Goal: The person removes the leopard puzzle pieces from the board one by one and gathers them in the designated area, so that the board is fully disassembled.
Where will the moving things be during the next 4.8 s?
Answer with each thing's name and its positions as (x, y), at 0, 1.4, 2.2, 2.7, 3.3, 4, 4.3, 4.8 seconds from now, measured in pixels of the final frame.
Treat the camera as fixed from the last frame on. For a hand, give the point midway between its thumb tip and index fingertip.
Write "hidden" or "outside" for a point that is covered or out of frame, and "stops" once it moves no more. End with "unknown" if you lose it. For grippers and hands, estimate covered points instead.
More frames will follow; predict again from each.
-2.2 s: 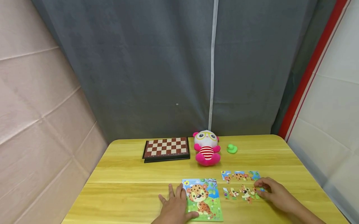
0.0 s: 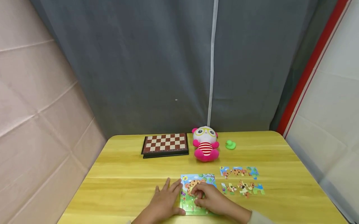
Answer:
green grass corner puzzle piece: (188, 207) (188, 207) (186, 206) (189, 202) (197, 201) (215, 201) (223, 204) (228, 207)
right hand: (193, 201) (188, 207) (187, 203) (189, 198) (197, 196) (214, 196) (221, 198) (226, 202)

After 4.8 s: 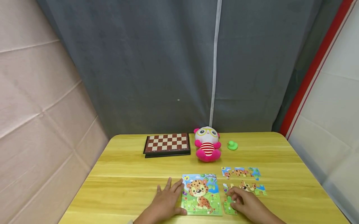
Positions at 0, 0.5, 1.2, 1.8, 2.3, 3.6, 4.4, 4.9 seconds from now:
right hand: (228, 203) (228, 205) (228, 205) (226, 203) (217, 203) (201, 205) stops

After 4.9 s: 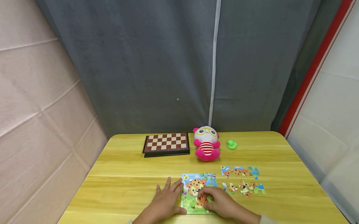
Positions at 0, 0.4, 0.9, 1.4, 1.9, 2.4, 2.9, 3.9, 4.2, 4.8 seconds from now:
leopard body puzzle piece: (200, 205) (201, 204) (202, 204) (204, 204) (212, 203) (222, 205) (234, 205) (246, 207) stops
right hand: (200, 205) (201, 204) (202, 204) (205, 203) (212, 202) (223, 202) (235, 201) (248, 204) stops

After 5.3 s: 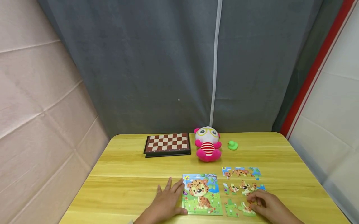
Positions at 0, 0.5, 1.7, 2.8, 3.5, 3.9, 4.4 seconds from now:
right hand: (249, 205) (242, 203) (210, 202) (208, 205) (209, 207) (209, 206) (211, 203)

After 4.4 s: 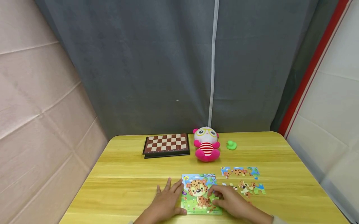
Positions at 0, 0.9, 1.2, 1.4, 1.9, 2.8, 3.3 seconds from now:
leopard tail corner puzzle piece: (214, 202) (231, 202) (241, 202) (248, 203) (262, 205) (265, 208) (265, 208)
right hand: (210, 203) (228, 200) (238, 199) (244, 199) (260, 201) (263, 205) (263, 205)

